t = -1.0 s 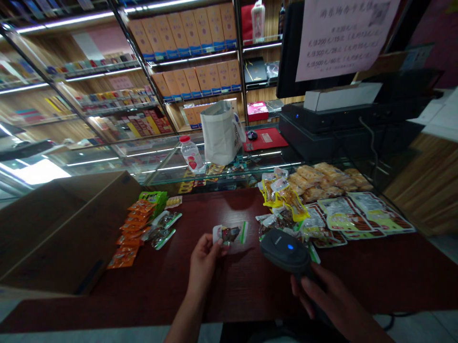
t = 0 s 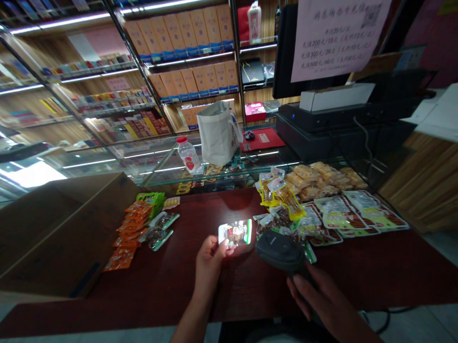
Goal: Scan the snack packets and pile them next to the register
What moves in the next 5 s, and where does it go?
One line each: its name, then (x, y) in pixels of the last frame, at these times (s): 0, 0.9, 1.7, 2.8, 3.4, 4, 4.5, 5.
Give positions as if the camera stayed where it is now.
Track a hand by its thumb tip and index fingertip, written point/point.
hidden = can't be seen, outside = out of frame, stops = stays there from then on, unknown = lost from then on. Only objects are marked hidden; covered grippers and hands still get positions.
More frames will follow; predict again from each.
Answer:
handheld barcode scanner: (282, 252) (321, 232) hidden (278, 242) (276, 240) (277, 243) (278, 229) (263, 230)
clear green-edged snack packet: (235, 233) (250, 210) stops
clear green-edged snack packet: (165, 221) (165, 221) (163, 221) (201, 230) (211, 231) (219, 240) (224, 220) (219, 218)
left hand: (227, 241)/(226, 246) (244, 210)/(239, 211) (181, 224)/(177, 217) (203, 236)/(197, 230) (213, 233)/(208, 233) (217, 234)/(211, 240) (221, 227)/(219, 228) (217, 227)/(215, 230)
right hand: (292, 273)/(293, 294) (329, 252)/(322, 268) unknown

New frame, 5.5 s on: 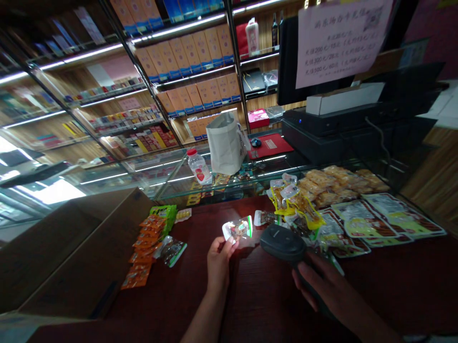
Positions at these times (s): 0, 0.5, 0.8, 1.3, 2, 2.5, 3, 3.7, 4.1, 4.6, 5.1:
handheld barcode scanner: (285, 245) (315, 237) (321, 243) (321, 249) (324, 258) (322, 256) (318, 254) (323, 254) (324, 256) (317, 248) (297, 243)
clear green-edged snack packet: (238, 230) (252, 233) (260, 233) (264, 221) stops
clear green-edged snack packet: (172, 251) (172, 251) (172, 251) (172, 251) (172, 251) (176, 250) (195, 256) (213, 252) (223, 260) (237, 239) (242, 232)
left hand: (233, 238)/(231, 241) (247, 239)/(240, 243) (258, 234)/(250, 237) (259, 227)/(256, 221) (200, 246)/(185, 239) (188, 249)/(176, 244) (198, 254)/(190, 243) (205, 250)/(196, 252) (218, 260)/(209, 259) (231, 249)/(225, 250) (238, 242)/(232, 246)
right hand: (295, 262)/(297, 282) (327, 257)/(323, 278) (336, 265)/(330, 285) (337, 272)/(331, 293) (345, 284)/(339, 304) (336, 281)/(336, 302) (332, 280)/(335, 301) (339, 278)/(335, 298) (342, 281)/(337, 303) (333, 271)/(329, 292) (311, 263)/(310, 281)

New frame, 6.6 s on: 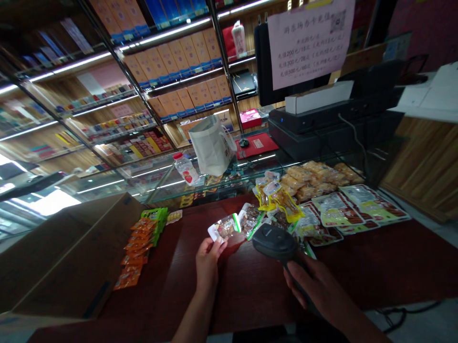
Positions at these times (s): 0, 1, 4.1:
handheld barcode scanner: (276, 244) (292, 241) (289, 248)
clear green-edged snack packet: (225, 228) (232, 220) hidden
left hand: (223, 237)/(220, 238) (230, 230)/(224, 231) (195, 239)/(195, 233)
right hand: (284, 260)/(289, 282) (302, 256)/(303, 279) (302, 288)/(304, 281)

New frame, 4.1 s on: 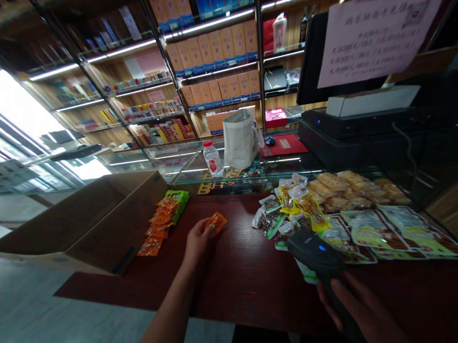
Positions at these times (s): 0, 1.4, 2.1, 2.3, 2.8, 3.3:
handheld barcode scanner: (316, 253) (299, 238) (299, 232) (301, 232) (280, 231) (278, 229)
orange snack packet: (216, 223) (278, 252) (265, 239) (250, 226) (244, 219) (242, 219)
left hand: (214, 224)/(214, 219) (274, 267)/(276, 253) (263, 253)/(257, 253) (249, 239)/(244, 237) (246, 234)/(242, 232) (245, 234)/(242, 233)
right hand: (332, 298)/(329, 292) (285, 261)/(289, 255) (289, 254)/(291, 250) (294, 252)/(294, 251) (286, 249)/(280, 263) (283, 245)/(280, 257)

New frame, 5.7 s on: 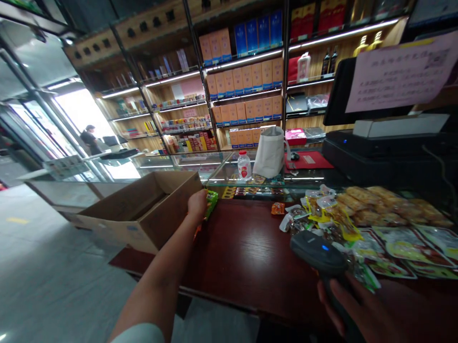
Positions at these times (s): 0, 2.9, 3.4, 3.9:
handheld barcode scanner: (319, 254) (329, 246) (320, 251) (305, 229)
blister pack of yellow candies: hidden (245, 232) (245, 239) (263, 220)
right hand: (326, 280)/(322, 296) (321, 262)/(320, 279) (315, 269)/(315, 283) (299, 244)/(301, 255)

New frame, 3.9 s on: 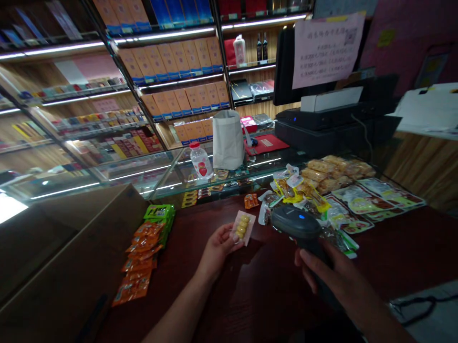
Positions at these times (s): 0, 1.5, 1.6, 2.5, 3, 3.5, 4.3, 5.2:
handheld barcode scanner: (296, 224) (273, 233) (270, 235) (273, 235) (274, 236) (306, 230) (337, 246) (338, 248)
orange snack packet: hidden (267, 281) (269, 285) (237, 221) (239, 221) (243, 206) (256, 201) (264, 207)
left hand: (241, 235)/(236, 227) (261, 274)/(258, 272) (261, 277)/(258, 275) (241, 234)/(233, 238) (241, 233)/(234, 236) (239, 214)/(233, 214) (247, 203)/(242, 201) (157, 233)/(149, 239)
right hand: (298, 248)/(298, 258) (278, 269)/(276, 257) (278, 268)/(276, 258) (284, 249)/(276, 272) (285, 250)/(280, 275) (321, 248)/(302, 256) (363, 274)/(328, 280) (366, 277)/(331, 287)

